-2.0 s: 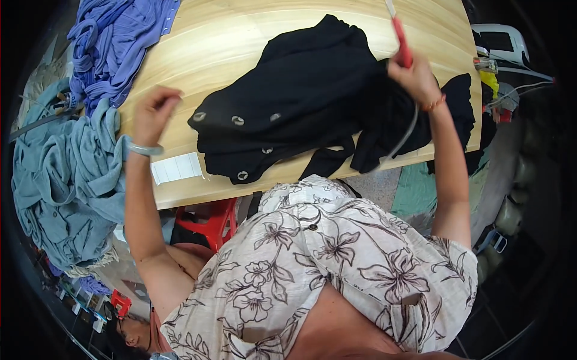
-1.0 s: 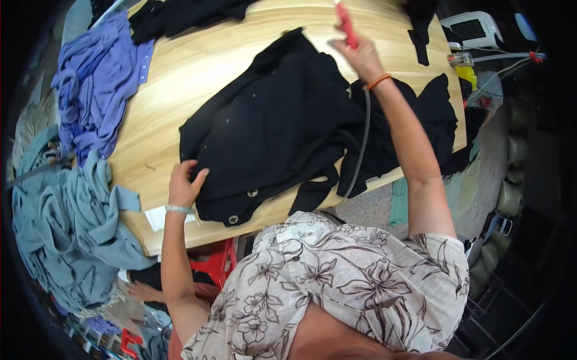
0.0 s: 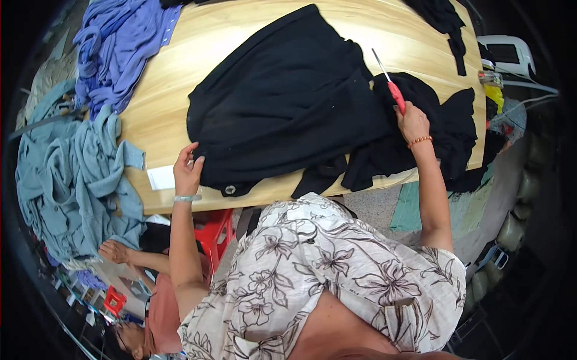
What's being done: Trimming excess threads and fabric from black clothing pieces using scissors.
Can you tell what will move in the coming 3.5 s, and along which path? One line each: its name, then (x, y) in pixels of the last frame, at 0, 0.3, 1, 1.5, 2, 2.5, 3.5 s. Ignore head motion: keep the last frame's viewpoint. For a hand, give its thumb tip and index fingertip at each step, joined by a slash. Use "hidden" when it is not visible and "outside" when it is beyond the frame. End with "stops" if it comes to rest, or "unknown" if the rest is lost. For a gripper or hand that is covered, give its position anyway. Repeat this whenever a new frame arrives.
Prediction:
red-handled air blow gun with metal nozzle: (397, 95) (375, 122) (284, 160) (312, 165) (337, 164) (362, 152) (381, 144)
black buttoned cardigan: (284, 103) (273, 110) (279, 105) (288, 97) (299, 100) stops
left hand: (201, 160)/(197, 146) (195, 156)/(191, 150) (242, 158)/(240, 138) (264, 146)/(268, 120) (286, 111)/(288, 106) (316, 100)/(317, 88) (330, 91)/(339, 78)
right hand: (394, 106)/(404, 109) (377, 132)/(377, 116) (298, 171)/(300, 160) (326, 177)/(330, 168) (349, 176)/(350, 167) (369, 165)/(371, 157) (383, 157)/(386, 150)

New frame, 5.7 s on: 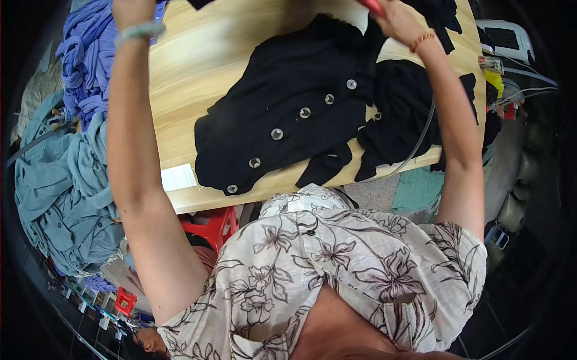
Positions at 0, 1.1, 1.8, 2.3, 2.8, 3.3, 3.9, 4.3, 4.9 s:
red-handled air blow gun with metal nozzle: (371, 5) (286, 189) (325, 163) (328, 174) (341, 164) (356, 150) (374, 142) (377, 127) (350, 111)
black buttoned cardigan: (203, 3) outside stops
black buttoned cardigan: (284, 103) (274, 111) (282, 111) (284, 108) (284, 104) (285, 99) (283, 93) (273, 101) (276, 107)
left hand: outside (234, 178)/(227, 170) (266, 142)/(262, 134) (268, 148)/(264, 141) (284, 130)/(281, 123) (308, 116)/(308, 104) (324, 99)/(327, 89) (332, 79)/(329, 76) (237, 179)/(228, 167)
right hand: (372, 15)/outside (305, 190)/(302, 180) (336, 172)/(335, 162) (344, 180)/(342, 170) (355, 171)/(354, 164) (366, 159)/(365, 152) (378, 152)/(381, 146) (381, 138)/(386, 134) (348, 125)/(354, 117)

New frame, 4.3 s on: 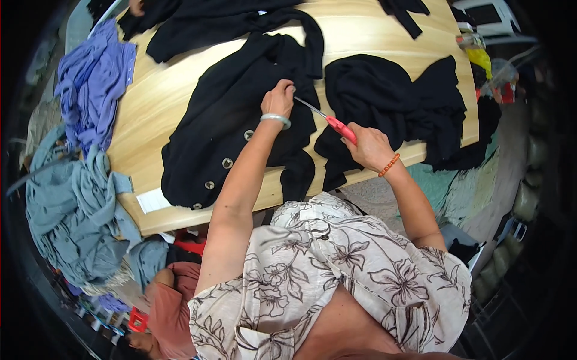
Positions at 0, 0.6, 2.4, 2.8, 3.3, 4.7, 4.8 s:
red-handled air blow gun with metal nozzle: (341, 129) (309, 116) (325, 5) (276, 98) (232, 98) (357, 62) (359, 72)
black buttoned cardigan: (239, 117) (252, 120) (249, 93) (250, 104) (250, 89) (252, 112) (241, 111)
left hand: (293, 87)/(291, 84) (212, 195)/(201, 184) (142, 149)/(144, 144) (216, 167)/(218, 148) (185, 168)/(185, 156) (177, 165)/(168, 158) (216, 143)/(208, 127)
right hand: (346, 139)/(352, 135) (308, 131)/(314, 121) (316, 19)/(317, 12) (279, 116)/(276, 109) (245, 123)/(248, 105) (359, 72)/(367, 71) (363, 83)/(370, 78)

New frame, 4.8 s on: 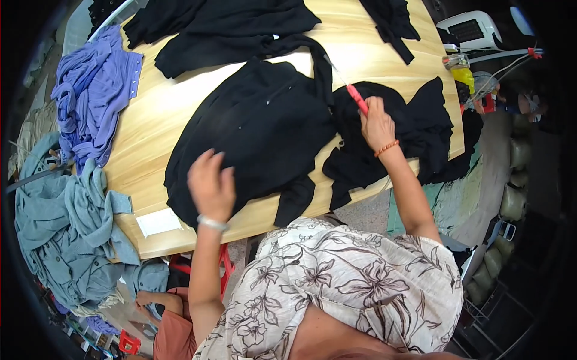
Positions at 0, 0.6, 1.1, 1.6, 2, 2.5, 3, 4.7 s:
red-handled air blow gun with metal nozzle: (357, 99) (333, 124) (279, 153) (291, 147) (284, 157) (235, 187) (221, 208) hidden
black buttoned cardigan: (251, 133) (251, 133) (251, 133) (251, 133) (251, 133) (251, 133) (232, 142) (213, 31)
left hand: (227, 169)/(219, 154) (295, 133)/(295, 104) (288, 133)/(287, 105) (286, 131)/(285, 105) (270, 150)/(255, 124) (204, 196)/(182, 191) (180, 213)/(170, 210) (59, 92)/(48, 76)
right hand: (361, 109)/(367, 104) (339, 132)/(344, 126) (292, 160)/(296, 147) (300, 155)/(306, 145) (292, 164)/(290, 152) (248, 192)/(248, 180) (235, 205)/(230, 198) (338, 66)/(339, 59)

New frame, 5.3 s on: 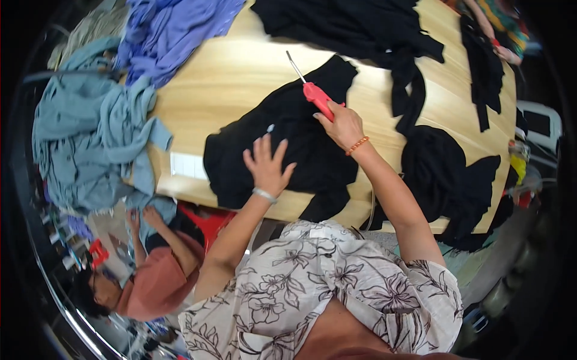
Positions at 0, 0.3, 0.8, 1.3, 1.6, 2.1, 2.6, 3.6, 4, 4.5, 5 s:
red-handled air blow gun with metal nozzle: (318, 99) (365, 107) (435, 139) (444, 157) (469, 170) (377, 104) (451, 133) (350, 105) (420, 149) (409, 156) (407, 200)
black buttoned cardigan: (284, 144) (305, 137) (338, 138) (342, 142) (350, 150) (328, 149) (334, 130) (309, 146) (298, 154) (311, 154) (309, 150)
left hand: (292, 164)/(284, 141) (330, 158)/(332, 135) (272, 164)/(266, 148) (258, 185)/(256, 180) (240, 170)/(239, 159) (284, 169)/(275, 160) (258, 125)/(263, 118) (241, 144)/(242, 137) (209, 158)/(215, 156) (304, 174)/(308, 162) (370, 185)/(383, 168)
right hand: (319, 116)/(330, 111) (369, 124)/(372, 113) (425, 156)/(424, 145) (433, 171)/(435, 165) (454, 175)/(456, 168) (357, 121)/(375, 124) (421, 148)/(423, 134) (361, 119)/(361, 113) (403, 175)/(408, 166) (413, 170)/(421, 166) (409, 207)/(414, 202)

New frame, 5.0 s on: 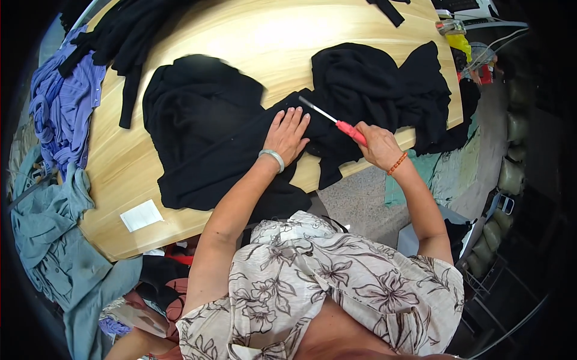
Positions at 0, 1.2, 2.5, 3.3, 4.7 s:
red-handled air blow gun with metal nozzle: (351, 132) (308, 69) outside (300, 135) (281, 176)
black buttoned cardigan: (225, 139) (221, 139) (208, 110) (236, 142) (232, 142)
left hand: (306, 139)/(308, 115) (171, 141)/(150, 138) (143, 147)/(137, 147) (190, 185)/(183, 174) (202, 172)/(199, 167)
right hand: (358, 138)/(359, 130) (301, 80)/(315, 86) (244, 9)/outside (312, 145)/(308, 133) (289, 181)/(287, 170)

